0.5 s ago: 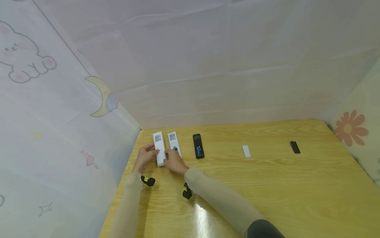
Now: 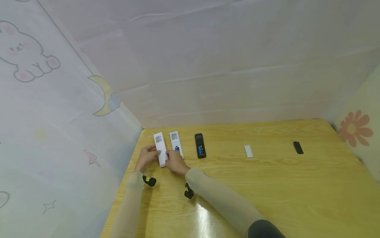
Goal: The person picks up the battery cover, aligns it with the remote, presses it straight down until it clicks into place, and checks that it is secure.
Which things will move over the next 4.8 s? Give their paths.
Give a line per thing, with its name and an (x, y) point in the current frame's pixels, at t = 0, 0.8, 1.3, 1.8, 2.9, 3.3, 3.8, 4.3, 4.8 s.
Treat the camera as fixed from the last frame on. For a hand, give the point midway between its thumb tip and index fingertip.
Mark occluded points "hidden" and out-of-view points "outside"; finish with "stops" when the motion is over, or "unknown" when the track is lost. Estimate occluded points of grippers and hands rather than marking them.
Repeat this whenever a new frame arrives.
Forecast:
left hand: (162, 149) (160, 150) (160, 151) (159, 152) (159, 153) (159, 152) (162, 147) (167, 140) (170, 138)
right hand: (169, 157) (168, 161) (167, 158) (166, 159) (164, 160) (166, 157) (173, 152) (181, 142) (194, 137)

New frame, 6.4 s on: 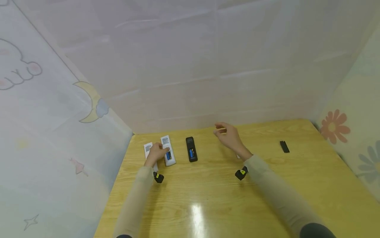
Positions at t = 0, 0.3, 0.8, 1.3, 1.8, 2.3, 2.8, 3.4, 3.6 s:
right hand: (218, 129) (222, 129) (228, 130) (234, 133) (238, 136) (240, 140) (240, 148) stops

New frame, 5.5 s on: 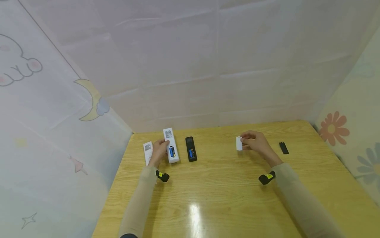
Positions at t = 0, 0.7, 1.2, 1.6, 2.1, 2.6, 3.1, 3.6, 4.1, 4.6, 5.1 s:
white remote control: (171, 145) (175, 143) (177, 143) (179, 143) (181, 142) (184, 142) (186, 141) (188, 141) (189, 140) (190, 140) (193, 140)
white battery cover: (239, 143) (239, 140) (238, 138) (236, 137) (235, 136) (234, 136) (234, 135) (232, 134) (230, 133) (229, 132) (226, 132)
left hand: (171, 140) (174, 138) (178, 137) (179, 137) (182, 136) (184, 136) (186, 135) (189, 134) (190, 134) (192, 134) (194, 134)
right hand: (245, 138) (245, 135) (244, 133) (242, 132) (241, 131) (240, 130) (240, 129) (238, 128) (236, 127) (235, 127) (232, 127)

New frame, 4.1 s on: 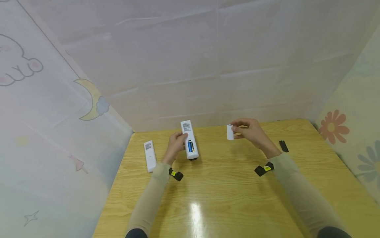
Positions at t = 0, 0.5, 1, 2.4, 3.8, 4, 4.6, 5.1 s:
white remote control: (189, 139) (191, 139) (193, 139) (197, 140) (206, 139) (207, 139) (210, 139) (211, 140)
white battery cover: (230, 132) (228, 131) (226, 131) (221, 130) (218, 133) (217, 133) (216, 136) (215, 137)
left hand: (190, 133) (192, 133) (194, 133) (198, 133) (207, 133) (208, 133) (212, 132) (213, 133)
right hand: (236, 126) (235, 126) (232, 126) (227, 124) (223, 127) (222, 128) (221, 129) (220, 131)

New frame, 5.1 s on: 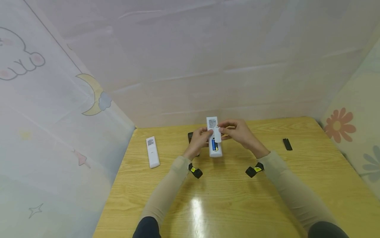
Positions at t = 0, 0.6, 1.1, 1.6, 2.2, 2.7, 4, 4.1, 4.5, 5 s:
white battery cover: (217, 135) (217, 138) (216, 139) (215, 141) stops
right hand: (223, 128) (222, 131) (222, 133) (220, 134) stops

